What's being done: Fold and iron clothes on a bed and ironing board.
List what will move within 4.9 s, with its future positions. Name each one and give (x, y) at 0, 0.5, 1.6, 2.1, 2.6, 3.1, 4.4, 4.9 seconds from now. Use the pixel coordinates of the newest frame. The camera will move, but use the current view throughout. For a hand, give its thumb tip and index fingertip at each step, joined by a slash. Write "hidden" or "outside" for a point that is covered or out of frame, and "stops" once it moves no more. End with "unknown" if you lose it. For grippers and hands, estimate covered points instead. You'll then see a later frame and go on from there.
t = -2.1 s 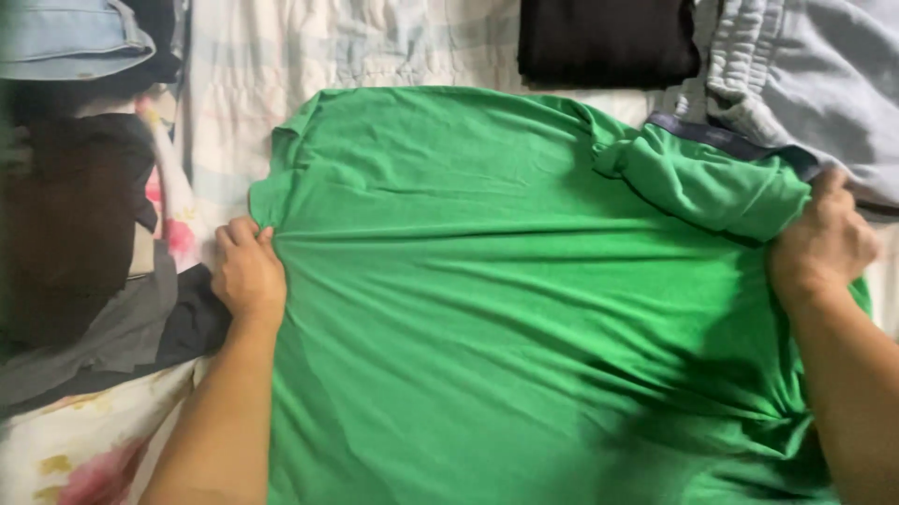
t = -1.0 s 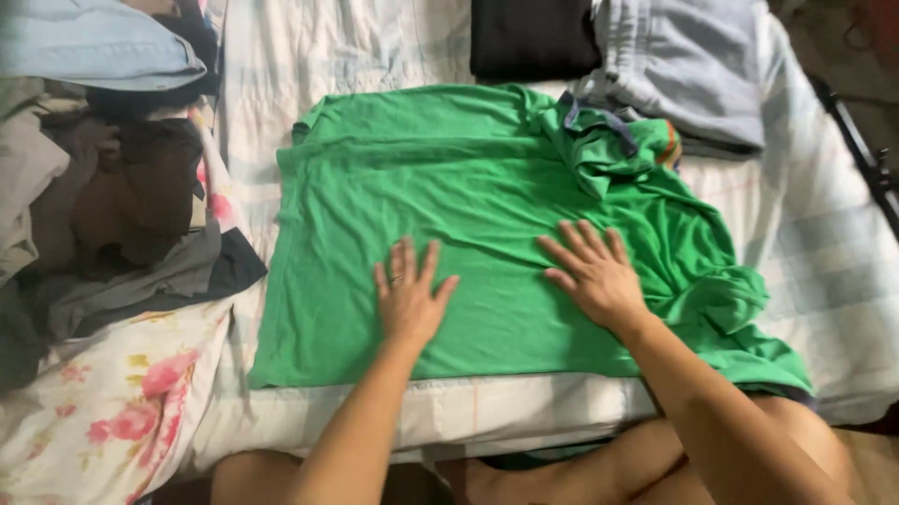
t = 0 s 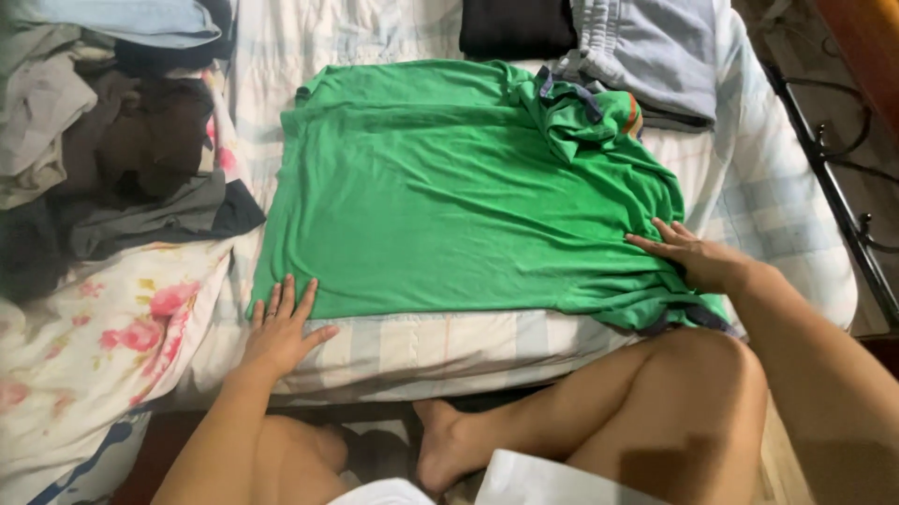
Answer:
green T-shirt with orange stripes: (471, 196) (471, 190) (476, 160) (483, 221) (479, 143) (493, 154) (489, 174) (505, 170)
left hand: (335, 331)/(313, 280) (337, 326)/(313, 276) (257, 252)/(263, 244) (235, 331)/(259, 322) (244, 154)/(248, 158) (287, 200)/(272, 200) (275, 148)/(278, 124) (341, 129)/(313, 95)
right hand: (689, 269)/(626, 239) (686, 266)/(626, 233) (707, 258)/(669, 222) (735, 322)/(693, 304) (677, 105)/(666, 119) (639, 169)/(653, 158) (650, 106)/(665, 97) (641, 64)/(637, 44)

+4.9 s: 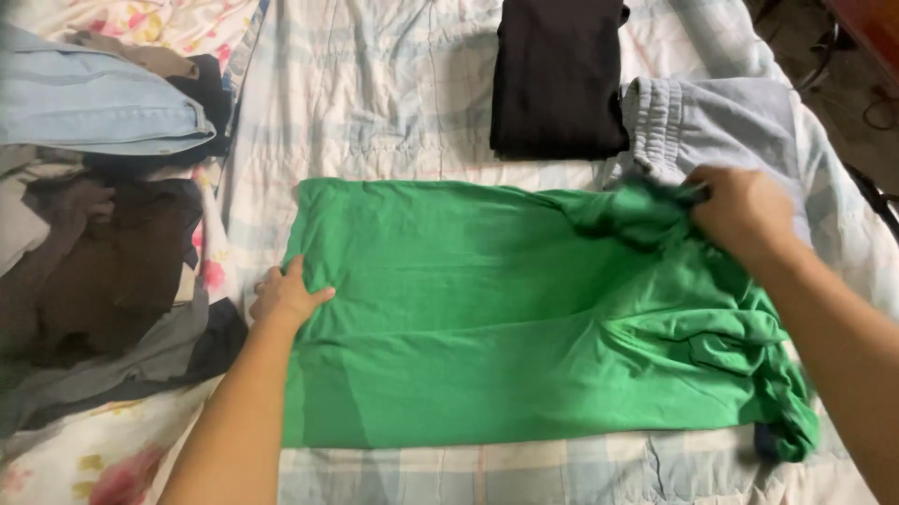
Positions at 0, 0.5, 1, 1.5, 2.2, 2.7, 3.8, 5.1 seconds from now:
green T-shirt with orange stripes: (534, 316) (533, 308) (531, 292) (516, 291) (520, 291) (517, 292) (509, 324) (493, 339)
left hand: (335, 290)/(299, 252) (340, 241)/(305, 206) (333, 223)/(321, 229) (301, 361)/(284, 330) (264, 314)/(262, 304) (275, 300)/(259, 287) (318, 350)/(317, 314) (591, 238)/(585, 238)
right hand: (699, 208)/(689, 182) (626, 179)/(632, 139) (667, 135)/(676, 118) (698, 272)/(739, 237) (711, 280)/(746, 241) (745, 247)/(758, 247) (737, 341)/(786, 279) (739, 281)/(742, 260)

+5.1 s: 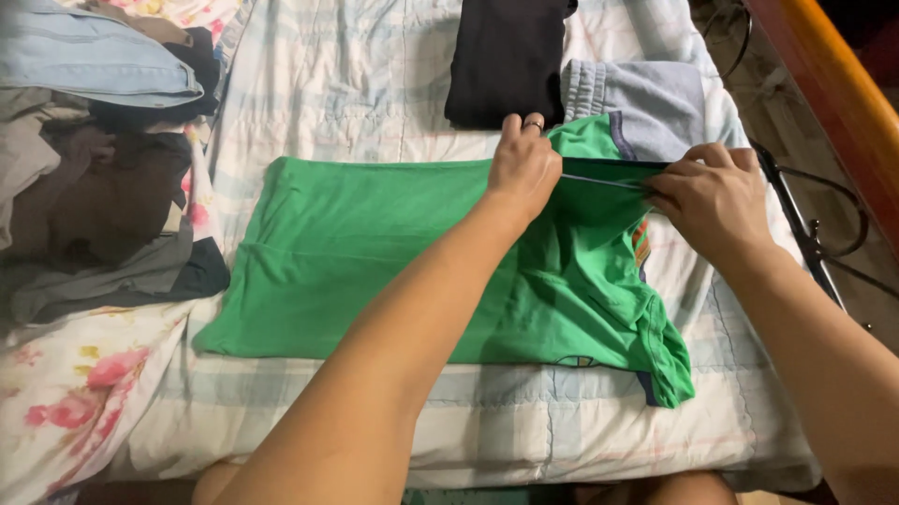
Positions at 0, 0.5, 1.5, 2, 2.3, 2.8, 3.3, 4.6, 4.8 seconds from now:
green T-shirt with orange stripes: (457, 260) (444, 261) (455, 262) (483, 257) (476, 241) (467, 273) (453, 282) (421, 292) (427, 283)
left hand: (540, 169)/(537, 171) (510, 326)/(504, 326) (318, 205)/(290, 182) (323, 165)/(283, 156) (276, 145)/(268, 145) (234, 269)/(249, 264) (389, 288)/(417, 269) (506, 257)/(504, 238) (500, 250)/(487, 232)
right hand: (649, 200)/(654, 184) (663, 367)/(637, 337) (563, 223)/(578, 156) (602, 135)/(632, 116) (632, 110)/(634, 95) (686, 279)/(654, 275) (596, 267)/(594, 250) (606, 232)/(619, 215) (591, 238)/(614, 215)

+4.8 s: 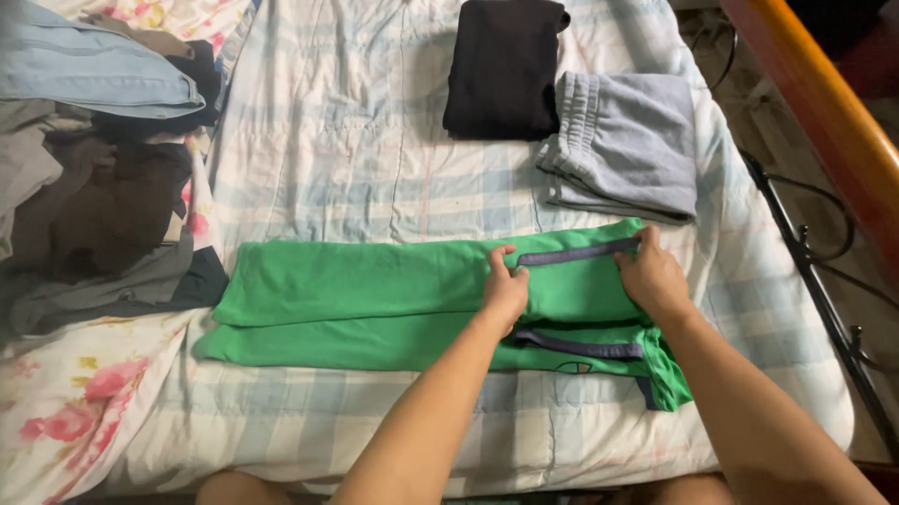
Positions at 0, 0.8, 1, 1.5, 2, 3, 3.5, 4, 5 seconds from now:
green T-shirt with orange stripes: (449, 303) (475, 304) (507, 310) (511, 297) (558, 292) (491, 229) (430, 283) (425, 292) (456, 289)
left hand: (526, 269)/(511, 250) (311, 290)/(281, 272) (281, 303)/(242, 300) (474, 233)/(469, 222) (526, 291)/(503, 254) (542, 183)/(541, 181) (541, 300)/(524, 277) (351, 350)/(330, 309) (405, 260)/(360, 252)
right hand: (618, 254)/(640, 230) (527, 282)/(548, 249) (445, 301)/(456, 262) (551, 213)/(493, 224) (634, 279)/(636, 259) (520, 197)/(486, 199) (578, 248)/(533, 269) (530, 300)/(553, 259) (530, 247)/(555, 230)

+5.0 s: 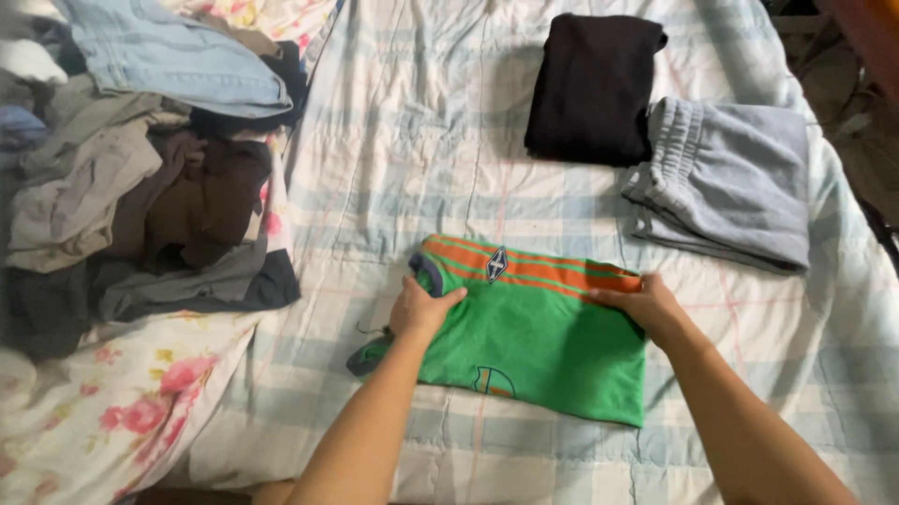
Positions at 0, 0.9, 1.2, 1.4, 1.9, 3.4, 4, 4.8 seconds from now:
green T-shirt with orange stripes: (523, 330) (549, 263) (488, 196) (472, 149) (484, 116) (587, 320) stops
left hand: (464, 290)/(417, 277) (482, 210)/(481, 212) (465, 152)/(465, 114) (464, 86)/(473, 73) (515, 143)/(496, 105) outside outside unknown
right hand: (597, 290)/(622, 274) (641, 275)/(635, 257) (549, 265)/(546, 251) (498, 234)/(499, 227) (489, 213)/(498, 212) outside outside unknown

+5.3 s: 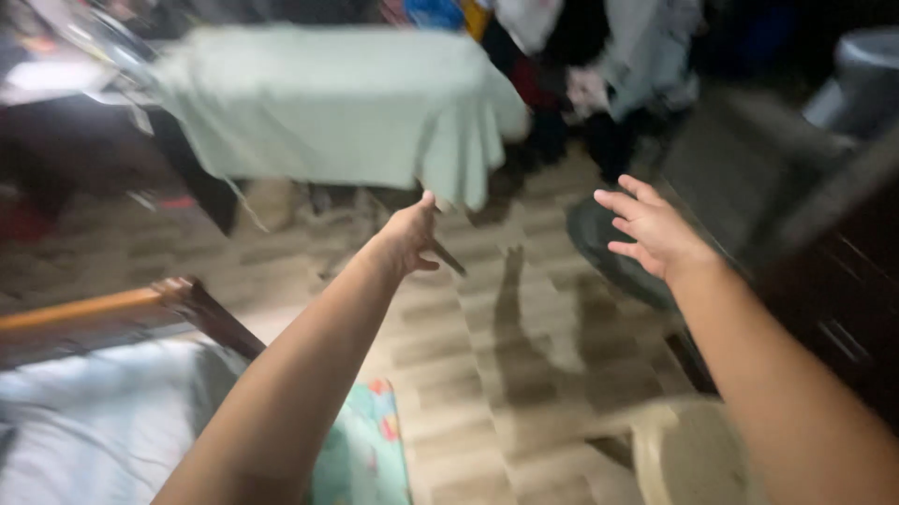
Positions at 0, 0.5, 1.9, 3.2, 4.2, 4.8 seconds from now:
towel-covered ironing board with iron: (330, 105) (330, 105) (354, 135) (422, 251) (387, 499) (395, 450)
left hand: (430, 185)/(434, 201) (290, 113)/(298, 135) (218, 168)/(231, 169) (217, 262)/(240, 260) outside outside
right hand: (605, 190)/(625, 173) (483, 68)/(487, 67) (406, 88)/(437, 96) (517, 200)/(552, 205) (445, 355)/(489, 327) (439, 385)/(447, 318)

